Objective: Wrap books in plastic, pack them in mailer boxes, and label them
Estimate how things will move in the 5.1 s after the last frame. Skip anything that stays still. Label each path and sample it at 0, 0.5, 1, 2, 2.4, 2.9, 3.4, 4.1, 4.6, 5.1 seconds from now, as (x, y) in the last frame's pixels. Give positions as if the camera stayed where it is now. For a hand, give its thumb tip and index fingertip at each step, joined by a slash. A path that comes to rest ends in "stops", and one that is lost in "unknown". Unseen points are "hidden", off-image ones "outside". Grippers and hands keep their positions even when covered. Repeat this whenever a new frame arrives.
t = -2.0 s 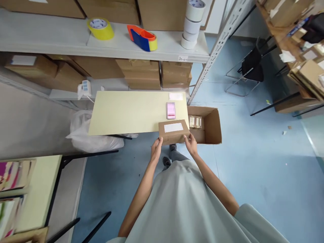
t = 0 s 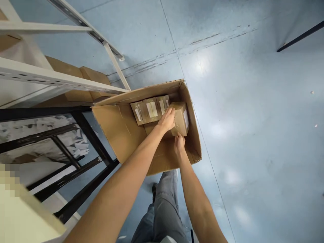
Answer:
small brown mailer box with white label: (179, 119) (175, 105) (175, 106) (175, 106) hidden hidden hidden hidden hidden hidden
left hand: (172, 120)/(175, 108) (170, 108)/(171, 97) (162, 131)/(161, 121) (119, 227)/(125, 226) unknown

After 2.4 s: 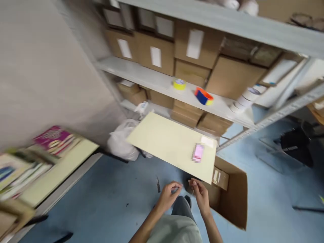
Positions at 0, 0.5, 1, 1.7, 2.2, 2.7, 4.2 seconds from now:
cream book with blue illustration: (8, 172) (8, 172) (8, 172) (8, 172) (0, 180) outside outside
left hand: (183, 188)/(183, 190) (69, 204)/(82, 201) outside/(8, 193) outside outside outside outside
right hand: (194, 183)/(190, 180) (90, 180)/(97, 179) (47, 155)/(57, 160) (1, 172)/(6, 172) (9, 173)/(16, 170) (3, 181)/(5, 179) outside

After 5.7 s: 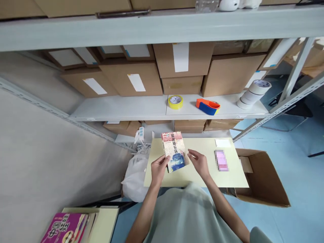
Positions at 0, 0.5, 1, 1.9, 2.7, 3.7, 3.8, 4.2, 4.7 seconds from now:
cream book with blue illustration: (175, 151) (180, 154) (176, 158) (172, 161) (169, 159) (171, 157) (170, 158) (166, 156) (166, 162)
left hand: (171, 156)/(171, 156) (181, 166)/(179, 158) (164, 166)/(169, 163) (176, 174)/(178, 166) (158, 164)/(158, 158) (153, 160)/(156, 158) (154, 162)/(155, 157) (153, 161)/(152, 172) (146, 163)/(153, 160)
right hand: (186, 154)/(186, 151) (181, 155)/(185, 161) (185, 155)/(186, 160) (172, 165)/(174, 171) (179, 157)/(176, 153) (185, 149)/(181, 149) (184, 151)/(180, 148) (178, 153)/(179, 157) (177, 155)/(173, 157)

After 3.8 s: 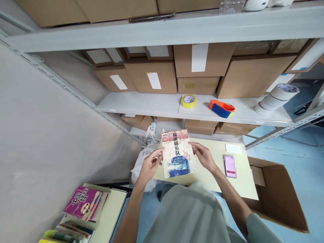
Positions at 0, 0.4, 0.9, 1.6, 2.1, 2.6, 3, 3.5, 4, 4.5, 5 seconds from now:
cream book with blue illustration: (178, 154) (174, 152) (174, 157) (180, 157) (173, 156) (169, 159) (178, 173) (174, 152) (168, 148) stops
left hand: (163, 155)/(165, 151) (163, 154)/(160, 163) (156, 155)/(162, 153) (177, 163)/(176, 156) (171, 160)/(171, 156) (167, 163)/(168, 161) (170, 176)/(170, 172) (162, 158)/(163, 151) (149, 171)/(151, 164) (144, 170)/(147, 167) (133, 171)/(134, 173)
right hand: (192, 149)/(188, 145) (187, 150)/(187, 154) (185, 152)/(181, 154) (180, 158)/(180, 156) (174, 161)/(176, 161) (170, 164)/(172, 164) (182, 169)/(185, 170) (178, 154)/(179, 153) (165, 166)/(167, 166) (154, 174)/(157, 174) (141, 169)/(141, 163)

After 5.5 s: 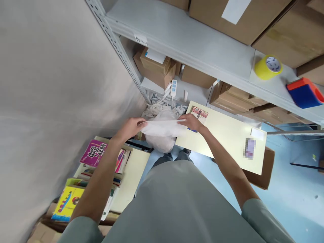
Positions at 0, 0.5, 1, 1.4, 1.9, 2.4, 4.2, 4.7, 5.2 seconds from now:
small white plastic wrapping sheet: (164, 128) (171, 124) (168, 144) hidden hidden hidden hidden hidden hidden
long white plastic wrapping sheet: hidden hidden hidden hidden (163, 124) (144, 109) (163, 120) (167, 121) (171, 122)
left hand: (147, 124)/(148, 124) (166, 123)/(165, 123) (163, 133)/(165, 137) (164, 129)/(163, 123) (160, 124)/(160, 125) (147, 116)/(144, 115) unknown
right hand: (177, 122)/(178, 122) (179, 125)/(181, 120) (170, 141)/(167, 139) (169, 133)/(167, 131) (164, 139)/(163, 139) (163, 128)/(164, 126) (169, 118)/(170, 114) (178, 120)/(178, 116) (181, 129)/(182, 130)

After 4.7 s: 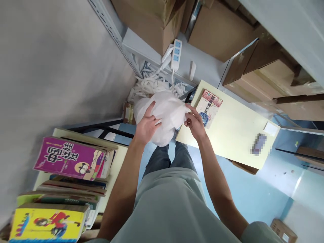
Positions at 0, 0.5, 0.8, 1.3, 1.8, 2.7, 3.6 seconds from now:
long white plastic wrapping sheet: (168, 113) (175, 116) (186, 124) (206, 128) (197, 123) (169, 111) (189, 134)
right hand: (186, 113)/(184, 105) (190, 127)/(190, 128) (196, 136)/(196, 124) (229, 134)/(220, 130) (238, 131)/(229, 129) (188, 114)/(184, 105) (206, 132)/(205, 135)

